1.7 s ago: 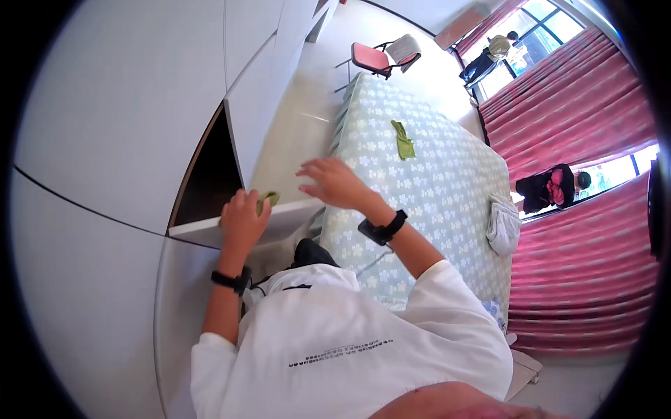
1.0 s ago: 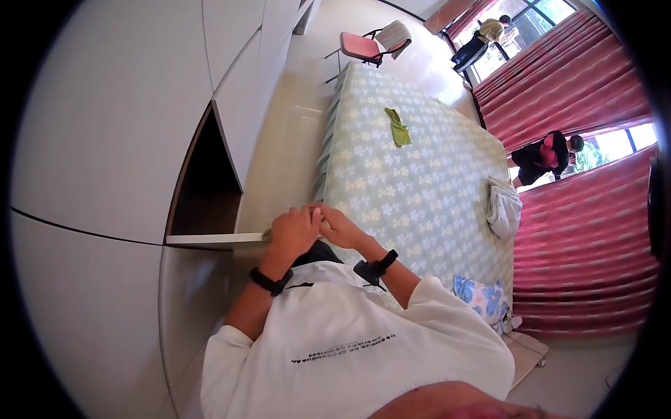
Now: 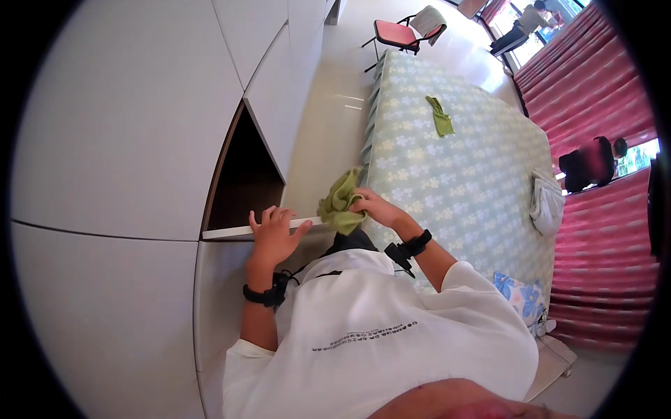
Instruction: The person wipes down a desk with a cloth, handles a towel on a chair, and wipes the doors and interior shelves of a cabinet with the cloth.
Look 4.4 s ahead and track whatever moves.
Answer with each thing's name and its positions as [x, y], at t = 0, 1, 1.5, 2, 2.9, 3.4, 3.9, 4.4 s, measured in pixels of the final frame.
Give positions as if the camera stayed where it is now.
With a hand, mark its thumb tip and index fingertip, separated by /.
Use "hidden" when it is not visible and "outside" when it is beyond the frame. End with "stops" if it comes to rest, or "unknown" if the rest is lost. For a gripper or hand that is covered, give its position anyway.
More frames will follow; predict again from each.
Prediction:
green cleaning cloth: [342, 203] [344, 180] [343, 168] [341, 182] [309, 159] [300, 131] [284, 78] [264, 86]
white cabinet door: [268, 233] [262, 224] [271, 229] [263, 219] [257, 180] [268, 160] [268, 152] [259, 142]
left hand: [307, 226]/[291, 216] [295, 215]/[288, 193] [281, 214]/[289, 199] [275, 206]/[285, 185] [280, 173]/[268, 157] [281, 161]/[256, 151] [268, 150]/[240, 144] [271, 149]/[243, 141]
right hand: [352, 206]/[341, 201] [356, 178]/[348, 169] [350, 174]/[343, 159] [342, 187]/[340, 172] [316, 148]/[306, 126] [308, 123]/[298, 109] [290, 87]/[292, 76] [270, 91]/[268, 80]

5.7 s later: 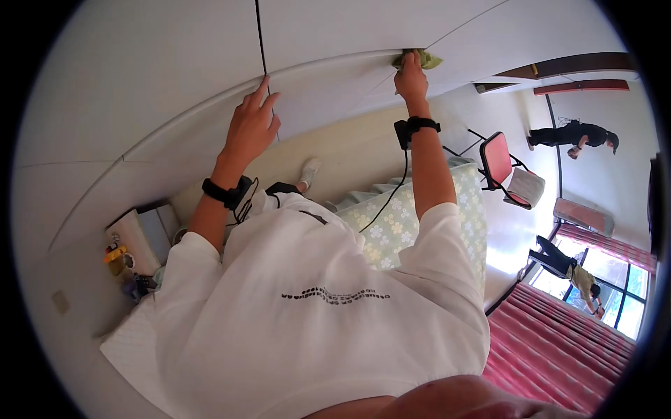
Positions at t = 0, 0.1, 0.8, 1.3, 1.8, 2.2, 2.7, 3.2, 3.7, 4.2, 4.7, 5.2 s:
green cleaning cloth: [418, 60] [416, 61] [342, 85] [374, 92] [342, 130] [372, 163] [406, 152] [416, 159] [419, 129] [419, 169] [431, 138] [429, 177]
white cabinet door: [333, 92] [333, 92] [346, 96] [350, 105] [368, 107] [379, 117] [384, 127] [386, 128] stops
left hand: [275, 116]/[277, 96] [279, 114]/[279, 94] [293, 118]/[292, 111] [305, 135]/[301, 127] [324, 128]/[320, 126] [365, 160]/[370, 151] [433, 121]/[434, 120] [428, 110]/[421, 106] [439, 110]/[432, 106] [435, 107]/[429, 101] [445, 102]/[438, 97] [446, 101]/[440, 97]
right hand: [403, 71]/[406, 61] [400, 70]/[404, 59] [318, 110]/[322, 98] [378, 98]/[376, 91] [341, 131]/[337, 126] [369, 172]/[373, 166] [399, 162]/[414, 153] [408, 168]/[430, 156] [414, 135]/[432, 128] [411, 166]/[430, 164] [424, 139]/[439, 134] [423, 174]/[439, 172]

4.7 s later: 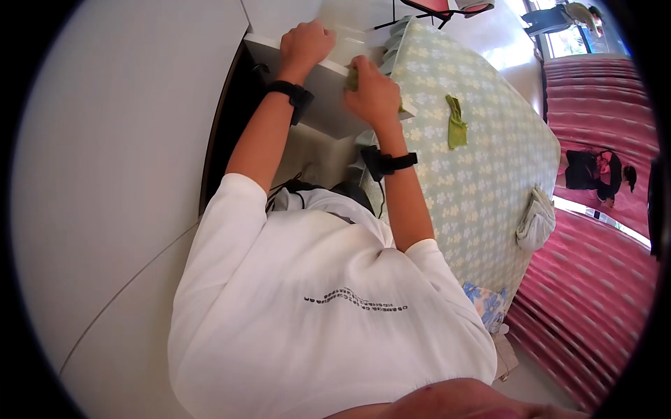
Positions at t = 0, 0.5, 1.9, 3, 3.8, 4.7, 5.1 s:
green cleaning cloth: [355, 80] [391, 109] [294, 93] [302, 116] [288, 88] [282, 70] [280, 83]
white cabinet door: [323, 92] [321, 95] [303, 92] [295, 114] [283, 93] [281, 90] [276, 111]
left hand: [328, 33]/[318, 34] [327, 31]/[319, 33] [304, 106]/[303, 98] [294, 110]/[291, 94] [278, 81]/[281, 75] [287, 69]/[288, 61] [286, 89]/[288, 76]
right hand: [351, 87]/[356, 68] [384, 112]/[394, 95] [345, 114]/[347, 96] [330, 138]/[340, 125] [320, 113]/[328, 104] [320, 110]/[325, 97] [319, 136]/[323, 124]

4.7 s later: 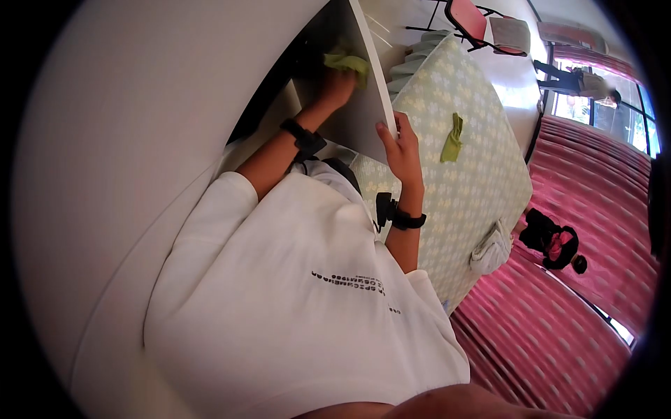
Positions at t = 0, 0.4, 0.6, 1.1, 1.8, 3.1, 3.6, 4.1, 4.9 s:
green cleaning cloth: [347, 64] [348, 81] [353, 75] [351, 65] [392, 120] [397, 70] [397, 157] [382, 178] [379, 179]
white cabinet door: [349, 89] [338, 108] [337, 120] [345, 133] [345, 88] [401, 99] [374, 120] [363, 135] [347, 132]
left hand: [354, 66]/[356, 57] [353, 90]/[359, 77] [359, 98]/[360, 69] [347, 79]/[351, 43] [397, 147]/[405, 120] [402, 83]/[398, 63] [395, 165]/[400, 153] [373, 198]/[385, 185] [370, 189]/[375, 166]
right hand: [381, 125]/[387, 113] [372, 148]/[376, 137] [370, 156]/[374, 144] [373, 161]/[378, 150] [397, 140]/[402, 127] [415, 125]/[417, 111] [395, 176]/[392, 157] [387, 178]/[385, 157] [376, 174]/[373, 156]

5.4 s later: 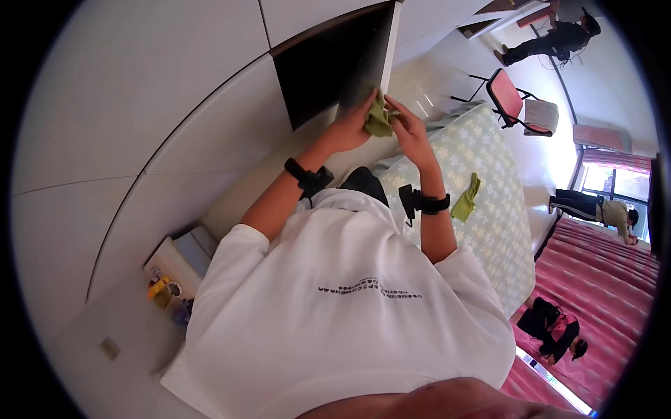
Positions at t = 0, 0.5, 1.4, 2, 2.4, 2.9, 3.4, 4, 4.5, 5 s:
green cleaning cloth: [377, 114] [349, 130] [361, 118] [354, 125] [354, 114] [352, 116] [343, 111] [320, 83] [288, 109] [306, 61]
white cabinet door: [372, 68] [366, 67] [377, 66] [376, 67] [373, 66] [372, 62] [368, 59] [326, 101] [337, 54] [351, 41]
left hand: [372, 130]/[374, 87] [348, 136]/[353, 124] [364, 129]/[359, 94] [349, 125]/[353, 110] [355, 116]/[358, 98] [345, 115]/[349, 106] [336, 113]/[338, 105] [335, 90]/[328, 65] [305, 109]/[302, 102] [305, 59]/[301, 54]
right hand: [391, 122]/[389, 97] [369, 116]/[368, 99] [381, 116]/[375, 102] [377, 117]/[373, 102] [371, 119]/[369, 98] [366, 120]/[363, 97] [359, 118]/[355, 95] [344, 103]/[334, 85] [305, 82]/[302, 46] [320, 68]/[313, 46]

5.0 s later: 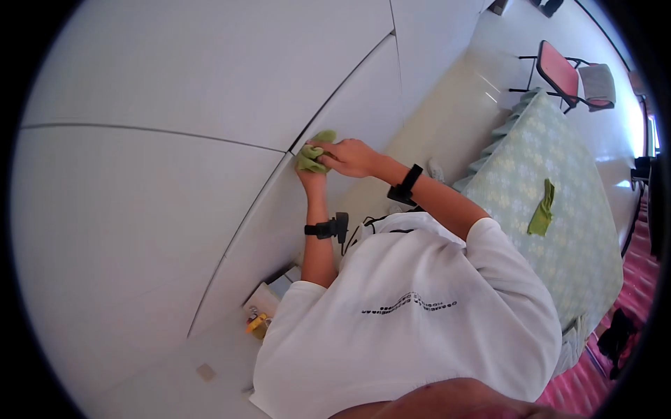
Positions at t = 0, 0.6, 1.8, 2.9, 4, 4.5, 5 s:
green cleaning cloth: [315, 154] outside outside outside outside [260, 115] [376, 8]
left hand: [315, 148]/[312, 142] [282, 143]/[282, 141] [266, 167]/[269, 164] [288, 147]/[287, 152] [260, 124]/[230, 118] [265, 125]/[235, 119] [265, 126]/[241, 115]
right hand: [325, 163]/[313, 140] outside unknown

